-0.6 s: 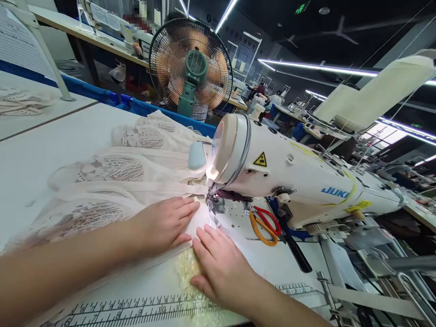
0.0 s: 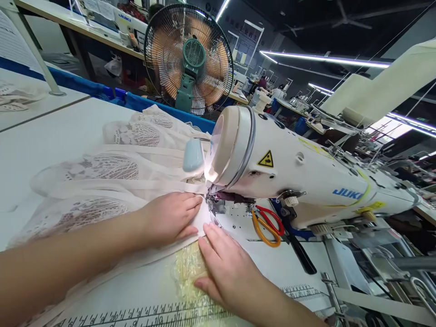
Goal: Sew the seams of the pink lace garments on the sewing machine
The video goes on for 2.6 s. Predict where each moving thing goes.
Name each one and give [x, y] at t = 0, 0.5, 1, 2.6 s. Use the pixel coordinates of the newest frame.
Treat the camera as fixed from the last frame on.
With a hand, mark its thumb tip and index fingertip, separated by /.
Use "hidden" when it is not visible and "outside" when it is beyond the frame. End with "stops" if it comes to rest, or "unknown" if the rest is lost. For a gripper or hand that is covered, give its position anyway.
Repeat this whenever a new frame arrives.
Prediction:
pink lace bra: [102, 195] [110, 192] [118, 187] [115, 194]
left hand: [197, 228]/[200, 208] [199, 229]/[203, 211] [199, 223]/[202, 207] [99, 269]/[99, 257]
right hand: [190, 286]/[197, 241] [193, 282]/[198, 241] [196, 270]/[201, 238] [202, 265]/[202, 262]

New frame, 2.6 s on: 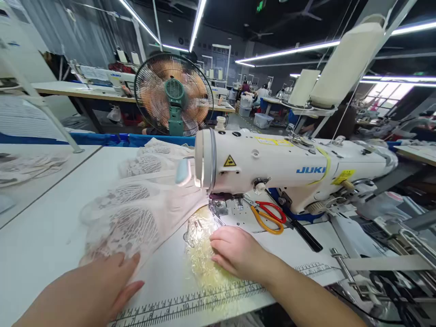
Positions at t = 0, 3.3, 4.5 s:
pink lace bra: [136, 216] [137, 204] [137, 204]
pink lace bra: hidden [126, 278] [128, 260]
left hand: [135, 275]/[133, 268] [190, 277]/[191, 245] [207, 232]/[207, 218]
right hand: [212, 258]/[213, 256] [221, 252]/[204, 254] [217, 266]/[222, 265]

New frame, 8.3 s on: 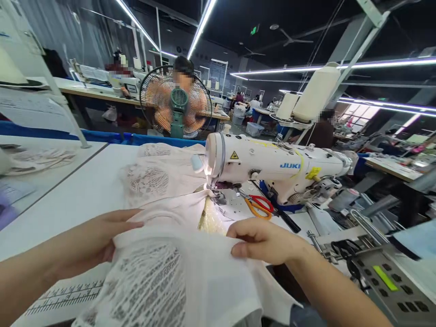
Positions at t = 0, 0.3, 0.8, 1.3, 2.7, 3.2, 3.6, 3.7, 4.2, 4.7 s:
pink lace bra: [163, 241] [142, 229] [159, 220] [155, 213] [155, 202] [156, 199] [157, 197] [157, 197] [160, 190] [163, 188]
left hand: [143, 222]/[152, 222] [127, 208]/[128, 217] [207, 190]/[203, 193] unknown
right hand: [225, 256]/[223, 257] [211, 222]/[206, 227] [196, 242]/[189, 230] [195, 240]/[193, 231] [211, 233]/[210, 234] [210, 237]/[210, 238] [212, 232]/[211, 234] [214, 229]/[212, 229] [212, 228]/[210, 216] [214, 231]/[212, 221]

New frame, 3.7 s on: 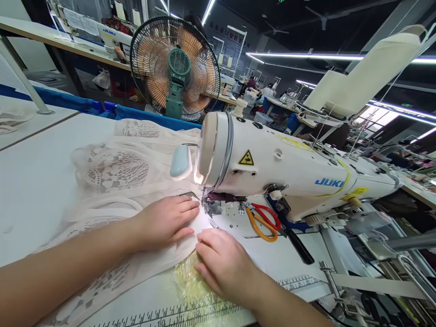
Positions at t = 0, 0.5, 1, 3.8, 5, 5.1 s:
pink lace bra: [112, 207] [115, 197] [115, 193] [112, 182] stops
pink lace bra: hidden hidden hidden [66, 291] [78, 254] [79, 252]
left hand: [194, 228]/[199, 212] [195, 222]/[198, 218] [183, 222]/[199, 224] [99, 268]/[147, 243] [196, 228]/[197, 214] [196, 228]/[197, 214]
right hand: [199, 263]/[196, 259] [196, 257]/[197, 235] [199, 261]/[198, 243] [194, 242]/[190, 237] [201, 277]/[195, 262] [200, 279]/[195, 263]

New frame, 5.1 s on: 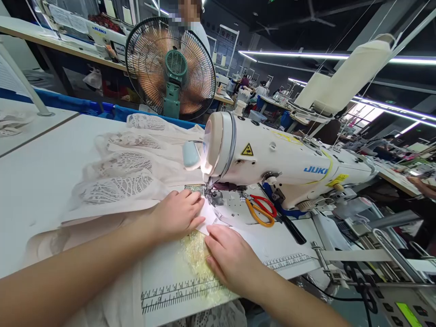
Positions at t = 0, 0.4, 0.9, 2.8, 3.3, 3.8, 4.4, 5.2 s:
pink lace bra: [102, 238] [104, 230] [108, 228] [132, 212] [125, 212] [114, 202] [115, 202] [117, 197]
left hand: [201, 217]/[201, 205] [198, 207]/[200, 199] [190, 224]/[201, 219] unknown
right hand: [209, 257]/[204, 246] [204, 250]/[201, 240] [203, 251]/[199, 236] [205, 250]/[207, 246] [198, 237]/[191, 232] [186, 243]/[180, 236] [205, 243]/[198, 226] [208, 244]/[200, 233]

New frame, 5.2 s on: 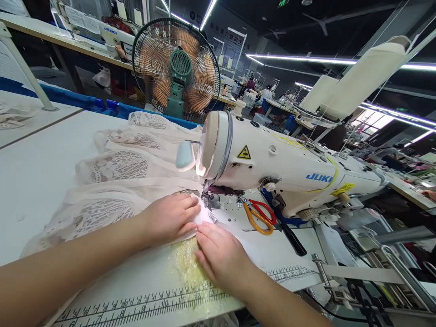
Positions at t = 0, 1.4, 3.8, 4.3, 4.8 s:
pink lace bra: [109, 195] [116, 187] [123, 150] stops
pink lace bra: hidden hidden [102, 247] [121, 232] [103, 214]
left hand: [197, 223]/[197, 215] [188, 219]/[202, 218] unknown
right hand: [199, 251]/[192, 238] [197, 244]/[197, 227] [190, 239]/[184, 230] [200, 242]/[190, 242] [199, 254]/[189, 243]

